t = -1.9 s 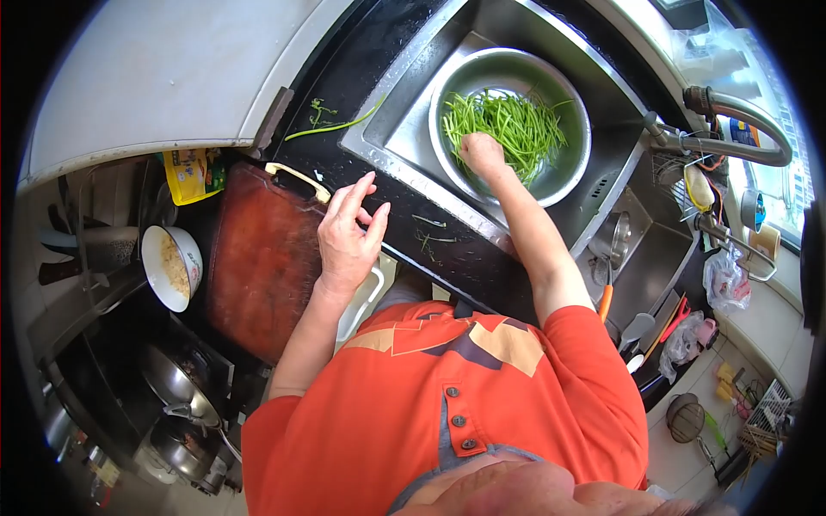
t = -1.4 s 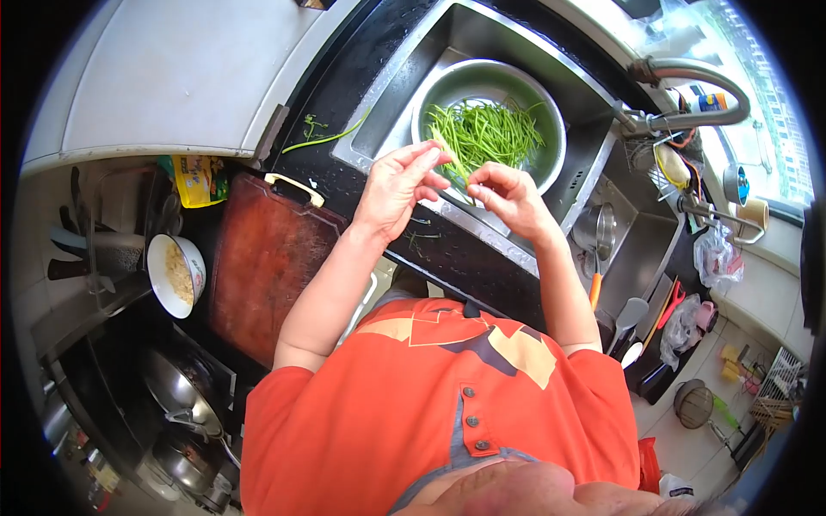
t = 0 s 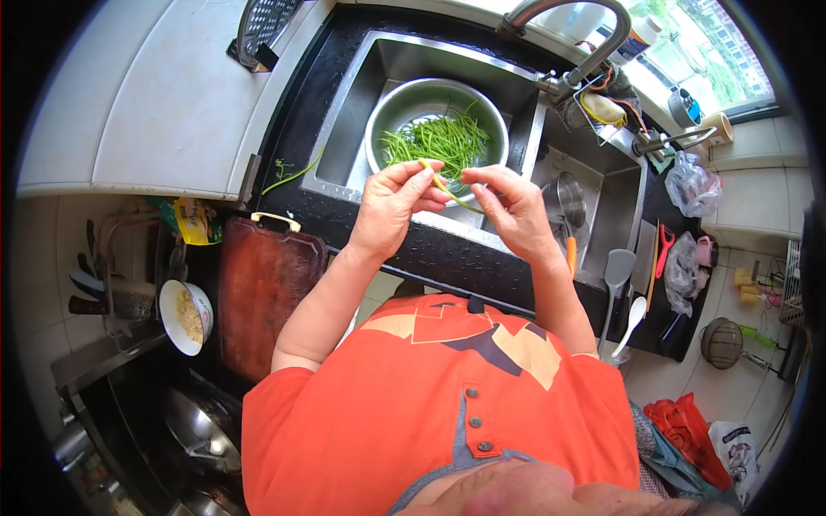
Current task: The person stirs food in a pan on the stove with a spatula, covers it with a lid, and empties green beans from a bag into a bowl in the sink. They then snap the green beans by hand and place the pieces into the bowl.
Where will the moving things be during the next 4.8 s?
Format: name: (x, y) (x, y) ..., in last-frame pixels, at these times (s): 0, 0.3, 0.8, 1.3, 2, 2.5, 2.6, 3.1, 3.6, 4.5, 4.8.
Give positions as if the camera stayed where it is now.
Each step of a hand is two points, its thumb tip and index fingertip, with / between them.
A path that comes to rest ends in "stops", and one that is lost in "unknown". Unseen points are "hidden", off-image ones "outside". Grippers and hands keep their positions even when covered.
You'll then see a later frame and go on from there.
green bean: (448, 192) (411, 178) hidden hidden hidden hidden hidden hidden hidden hidden hidden
green bean: hidden hidden (460, 130) (451, 121) (431, 176) (402, 178) (423, 189) (364, 164) (418, 190) (361, 178) (339, 163)
left hand: (425, 172)/(441, 166) (392, 161)/(398, 155) (374, 180)/(377, 172) (394, 156)/(398, 152) (424, 181)/(432, 164) (424, 203)/(439, 183) (429, 202)/(439, 185) (358, 170)/(371, 157) (408, 198)/(417, 180) (311, 168)/(322, 152) (303, 162)/(308, 152)
right hand: (474, 188)/(469, 177) (432, 199)/(432, 195) (457, 137)/(460, 137) (452, 140)/(455, 139) (450, 180)/(442, 175) (457, 203)/(454, 204) (457, 202)/(453, 204) (499, 179)/(500, 185) (436, 182)/(421, 178) (524, 164)/(518, 164) (574, 151)/(570, 147)

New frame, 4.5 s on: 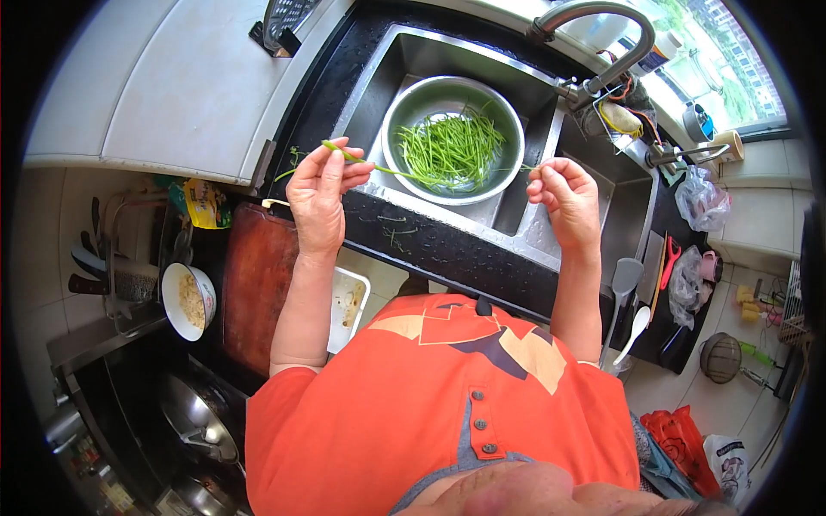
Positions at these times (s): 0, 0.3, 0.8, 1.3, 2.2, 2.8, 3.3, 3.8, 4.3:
green bean: (385, 169) (362, 153) (367, 158) (428, 187) (434, 183) (440, 195) (332, 163) (428, 186) (436, 195)
left hand: (335, 155)/(346, 140) (325, 149)/(330, 139) (355, 162)/(352, 143) (423, 184)/(437, 167) (426, 183)/(438, 160) (436, 200)/(446, 179) (339, 163)/(346, 144) (428, 194)/(433, 183) (430, 193)/(435, 179)
right hand: (547, 168)/(540, 167) (597, 159)/(593, 154) (625, 163)/(623, 148) (440, 191)/(434, 185) (482, 189)/(476, 186) (459, 197)/(456, 195) (566, 176)/(560, 174) (448, 189)/(439, 184) (445, 193)/(441, 191)

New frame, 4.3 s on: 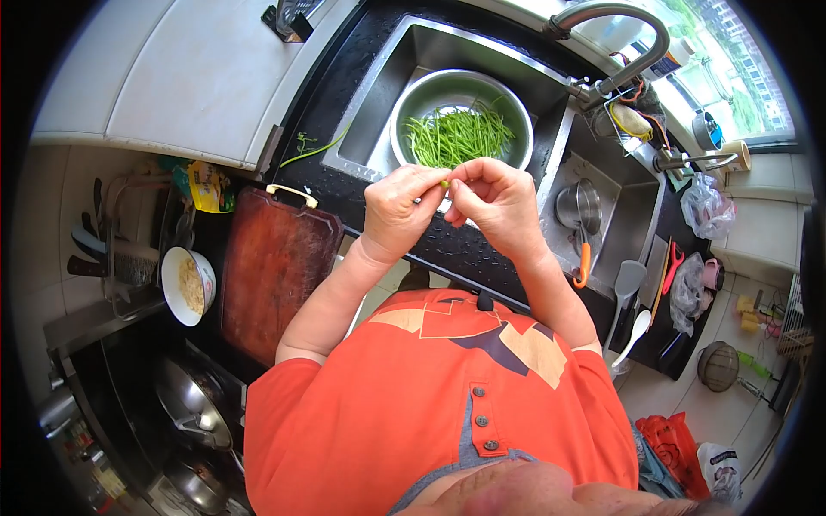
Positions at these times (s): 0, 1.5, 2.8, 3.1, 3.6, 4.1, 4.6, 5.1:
green bean: (444, 186) (390, 208) (398, 215) stops
green bean: (320, 150) (320, 150) (306, 160) (310, 121) (361, 141) (458, 102) hidden hidden
left hand: (440, 183)/(446, 169) (313, 213)/(306, 201) (298, 173)/(295, 169) (293, 171)/(291, 171) (337, 159)/(343, 144) (306, 172)/(294, 156) (293, 166)/(284, 152) (313, 144)/(311, 138)
right hand: (455, 183)/(452, 181) (306, 139)/(298, 140) (294, 160)/(295, 155) (276, 119)/(281, 115) (328, 115)/(333, 120) (439, 100)/(443, 101) (480, 131)/(480, 129) (469, 138)/(471, 130)

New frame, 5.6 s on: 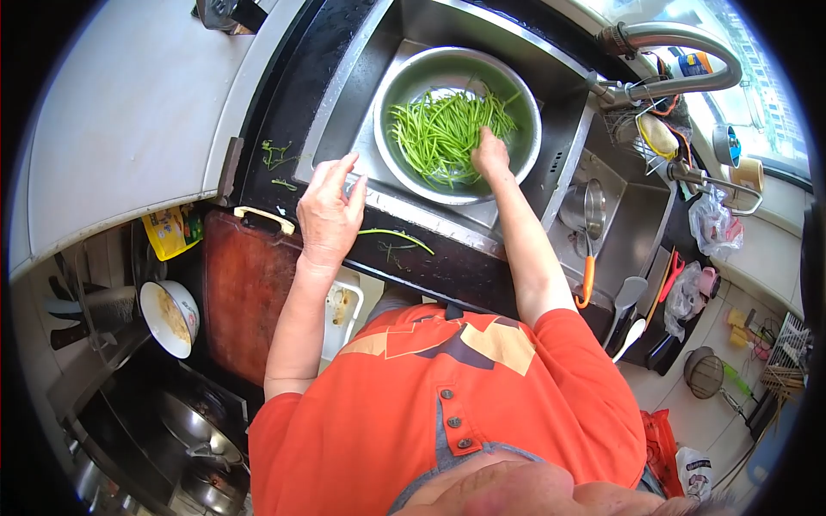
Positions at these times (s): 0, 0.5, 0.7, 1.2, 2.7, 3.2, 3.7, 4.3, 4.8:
green bean: hidden hidden hidden (494, 147) (489, 228) (494, 240) (431, 197) (460, 226) (465, 245)
left hand: (362, 180)/(356, 158) (385, 183)/(382, 159) (391, 181)/(388, 157) (399, 186)/(397, 164) (466, 225)/(486, 206) (473, 244)/(497, 223) (359, 202)/(373, 175) (446, 230)/(461, 208) (457, 242)/(474, 221)
right hand: (481, 151)/(482, 132) (483, 133)/(488, 134) (475, 142)/(485, 143) (493, 137)/(495, 134) (506, 235)/(497, 229) (508, 254)/(506, 246) (592, 212)/(588, 213) (488, 239)/(482, 226) (481, 255)/(473, 248)

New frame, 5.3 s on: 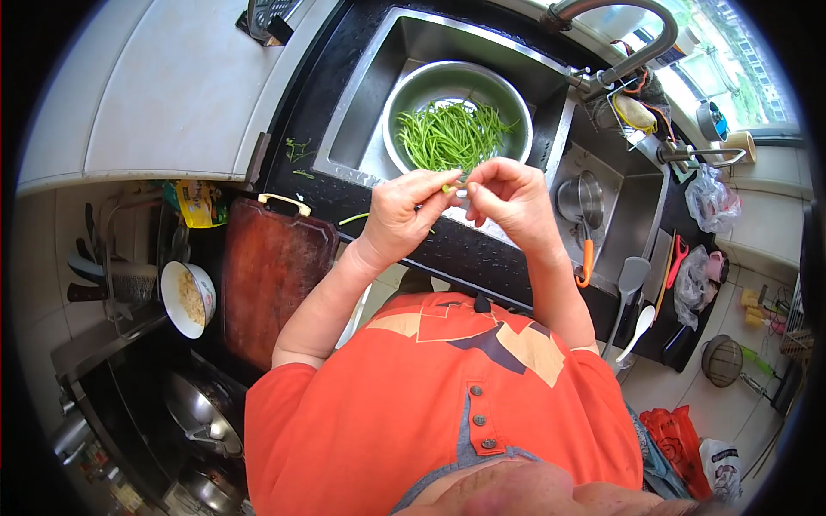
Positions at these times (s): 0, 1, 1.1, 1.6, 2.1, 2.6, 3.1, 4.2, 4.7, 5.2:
green bean: (447, 188) (404, 180) (418, 188) (395, 178) (426, 190) (412, 192) (425, 178) hidden hidden hidden
left hand: (446, 194)/(455, 174) (388, 170)/(401, 151) (412, 181)/(426, 162) (424, 196)/(435, 171) (432, 201)/(440, 179) (436, 199)/(444, 176) (403, 170)/(419, 152) (415, 131)/(394, 130) (395, 144)/(392, 147) (380, 152)/(385, 154)
right hand: (470, 187)/(468, 187) (500, 177)/(501, 178) (468, 182)/(461, 174) (440, 199)/(439, 192) (460, 193)/(459, 188) (446, 199)/(446, 191) (505, 168)/(504, 167) (566, 168)/(564, 169) (448, 128)/(446, 131) (424, 130)/(430, 132)

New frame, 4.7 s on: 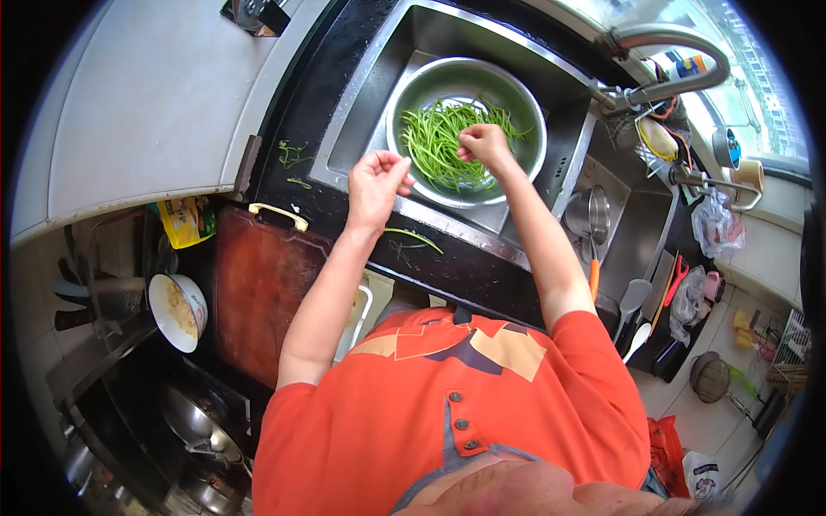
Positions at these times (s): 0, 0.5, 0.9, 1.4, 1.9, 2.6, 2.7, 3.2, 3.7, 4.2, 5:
green bean: hidden (433, 134) (430, 125) (508, 198) (472, 199) (356, 173) (349, 172) (488, 243) (500, 239) (464, 199) (436, 204)
left hand: (407, 160)/(403, 163) (390, 167)/(394, 168) (424, 124)/(421, 115) (496, 198)/(506, 178) (501, 235)/(528, 214) (261, 175)/(281, 149) (268, 170)/(281, 148) (473, 229)/(480, 216) (483, 239)/(498, 226) (409, 182)/(424, 166) (430, 187)/(443, 174)
right hand: (460, 135)/(457, 137) (432, 133)/(438, 136) (455, 173)/(458, 168) (524, 213)/(516, 205) (540, 243)/(535, 240) (627, 223)/(623, 221) (644, 228)/(642, 223) (556, 216)/(557, 221) (518, 247)/(507, 243) (555, 216)/(548, 215) (562, 204)/(560, 203)

